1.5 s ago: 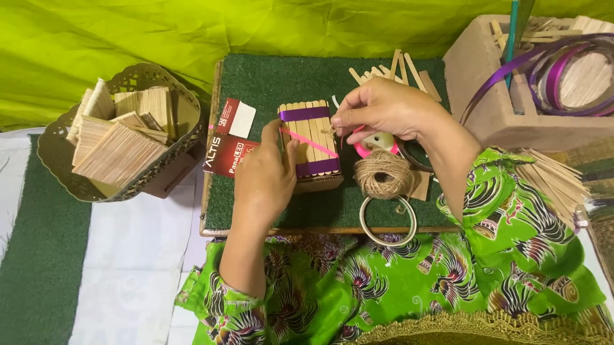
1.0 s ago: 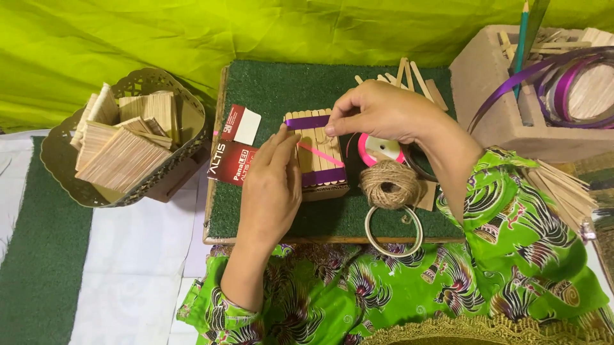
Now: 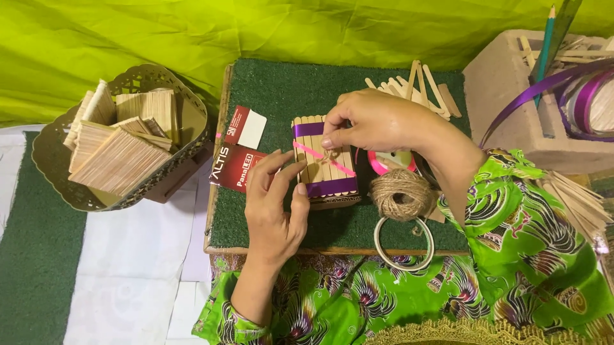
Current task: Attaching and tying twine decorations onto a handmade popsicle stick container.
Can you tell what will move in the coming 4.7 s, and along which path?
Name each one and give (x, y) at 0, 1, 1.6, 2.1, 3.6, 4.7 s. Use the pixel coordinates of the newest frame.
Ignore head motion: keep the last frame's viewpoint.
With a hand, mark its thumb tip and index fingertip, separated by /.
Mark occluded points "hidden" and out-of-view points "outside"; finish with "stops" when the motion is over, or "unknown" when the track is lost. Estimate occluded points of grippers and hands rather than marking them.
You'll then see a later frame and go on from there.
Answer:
small twine bow: (330, 156) (323, 159) (325, 159) (331, 158) (353, 204) (340, 204)
left hand: (300, 183)/(307, 165) (301, 172)/(309, 161) (295, 189)/(307, 164) (312, 198)/(304, 156) (341, 220)/(288, 169) (337, 213)/(281, 176)
right hand: (331, 146)/(336, 151) (328, 150)/(330, 155) (328, 151)/(330, 155) (332, 147)/(332, 153) (364, 196)/(358, 201) (349, 188)/(345, 195)

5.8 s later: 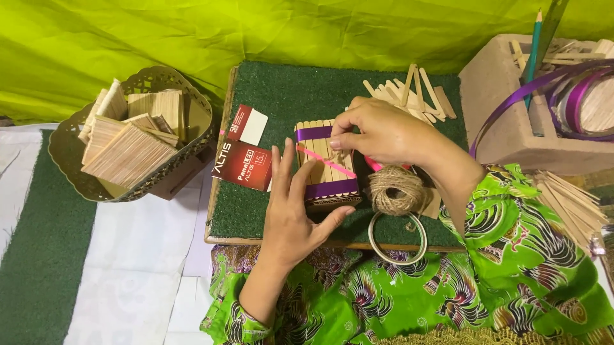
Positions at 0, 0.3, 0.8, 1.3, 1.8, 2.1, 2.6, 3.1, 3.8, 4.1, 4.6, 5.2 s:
left hand: (354, 209)/(317, 161) (353, 207)/(314, 161) (356, 210)/(316, 161) (356, 210)/(315, 162) (355, 212)/(314, 164) (355, 212)/(313, 162) (357, 213)/(315, 162) (361, 218)/(318, 156) (367, 218)/(327, 155) (370, 220)/(332, 151) (375, 215)/(337, 143) (375, 211)/(337, 143)
right hand: (340, 143)/(345, 152) (335, 148)/(342, 155) (336, 150)/(343, 157) (335, 149)/(340, 158) (334, 146)/(341, 156) (335, 144)/(342, 154) (343, 139)/(350, 145) (342, 137)/(345, 139) (340, 139)/(344, 142) stops

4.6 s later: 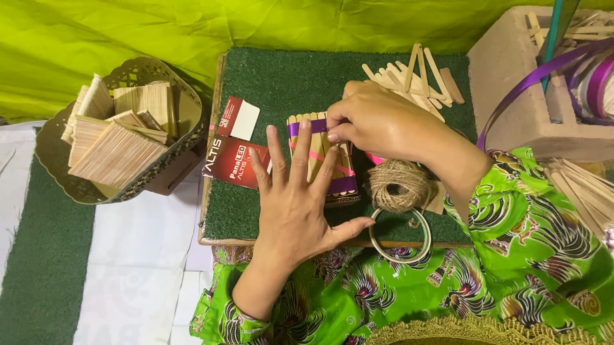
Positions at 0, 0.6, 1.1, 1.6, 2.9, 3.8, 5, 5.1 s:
left hand: (375, 215)/(332, 137) (375, 211)/(333, 138) (377, 212)/(334, 135) (376, 212)/(333, 140) (372, 211)/(326, 141) (356, 206)/(288, 153) (360, 201)/(304, 154) (358, 201)/(304, 156)
right hand: (334, 137)/(341, 139) (333, 137)/(338, 137) (338, 130)/(339, 121) (335, 139)/(333, 115) (335, 146)/(333, 119) (334, 145)/(337, 113) (334, 151)/(343, 99) (335, 154)/(341, 102)

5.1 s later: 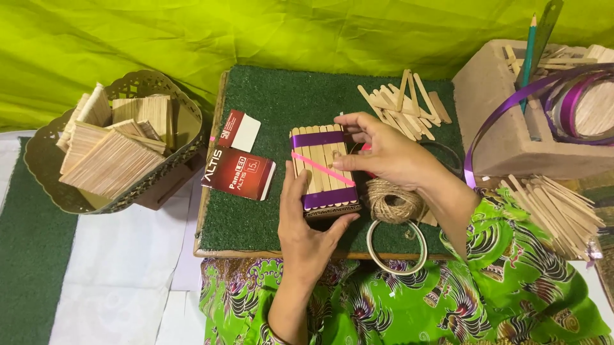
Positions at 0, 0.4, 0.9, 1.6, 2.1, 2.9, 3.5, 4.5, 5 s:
small twine bow: (336, 159) (340, 166) (344, 173) (347, 174) (346, 175) (346, 175) (334, 167) stops
left hand: (353, 214)/(302, 170) (349, 220)/(306, 183) (348, 222)/(310, 194) (350, 219)/(312, 196) (349, 219)/(312, 198) (349, 219)/(312, 198) (347, 222)/(307, 199) (348, 222)/(302, 196) (353, 227)/(301, 186)
right hand: (332, 170)/(337, 122) (352, 162)/(340, 121) (349, 180)/(343, 124) (348, 186)/(347, 125) (349, 183)/(348, 126) (347, 185)/(349, 128) (354, 189)/(344, 122) (349, 184)/(335, 121) (347, 162)/(330, 126)

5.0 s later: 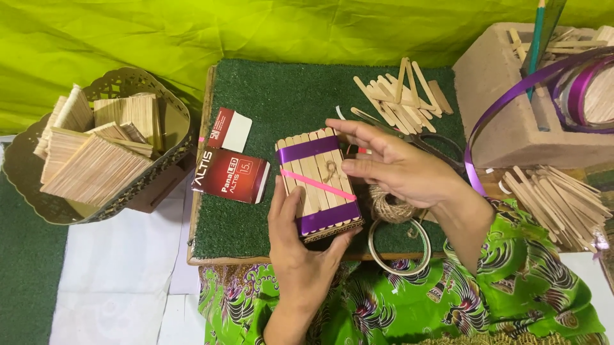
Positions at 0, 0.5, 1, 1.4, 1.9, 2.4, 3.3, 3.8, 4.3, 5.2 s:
small twine bow: (331, 170) (331, 170) (331, 170) (331, 170) (331, 170) hidden hidden (331, 166) (342, 212) (342, 212)
left hand: (353, 231)/(295, 190) (351, 235)/(314, 177) (364, 237)/(335, 177) (364, 235)/(336, 177) (365, 234)/(335, 177) (362, 236)/(336, 180) (358, 233)/(300, 167) (358, 232)/(302, 166) (260, 208)/(259, 161) (292, 256)/(274, 167)
right hand: (345, 165)/(325, 124) (350, 174)/(329, 132) (348, 177)/(325, 133) (349, 172)/(328, 134) (347, 175)/(329, 134) (332, 166)/(327, 137) (333, 172)/(327, 136) (331, 177)/(329, 135) (351, 145)/(346, 123) (388, 219)/(371, 142)

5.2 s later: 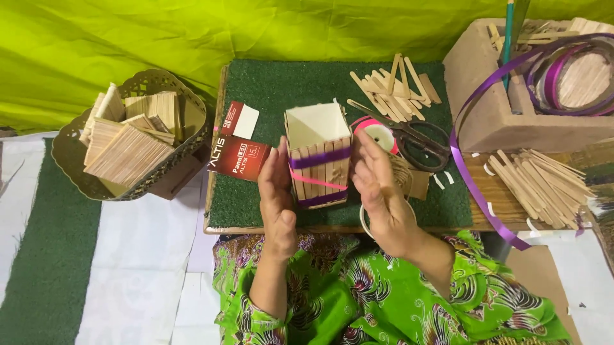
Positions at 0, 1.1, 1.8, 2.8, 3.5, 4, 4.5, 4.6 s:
popsicle stick container with purple and pink ribbons: (319, 156) (323, 154) (323, 154) (314, 172) (315, 179) stops
left hand: (291, 215)/(278, 146) (297, 184)/(285, 140) (327, 196)/(290, 145) (319, 192)/(291, 152) (305, 182)/(286, 162) (301, 177)/(282, 165) (343, 239)/(291, 156) (340, 227)/(291, 159)
right hand: (368, 178)/(360, 122) (372, 158)/(352, 128) (380, 161)/(354, 142) (365, 166)/(360, 151) (343, 178)/(343, 153) (350, 176)/(341, 146) (329, 214)/(324, 164) (327, 211)/(321, 167)

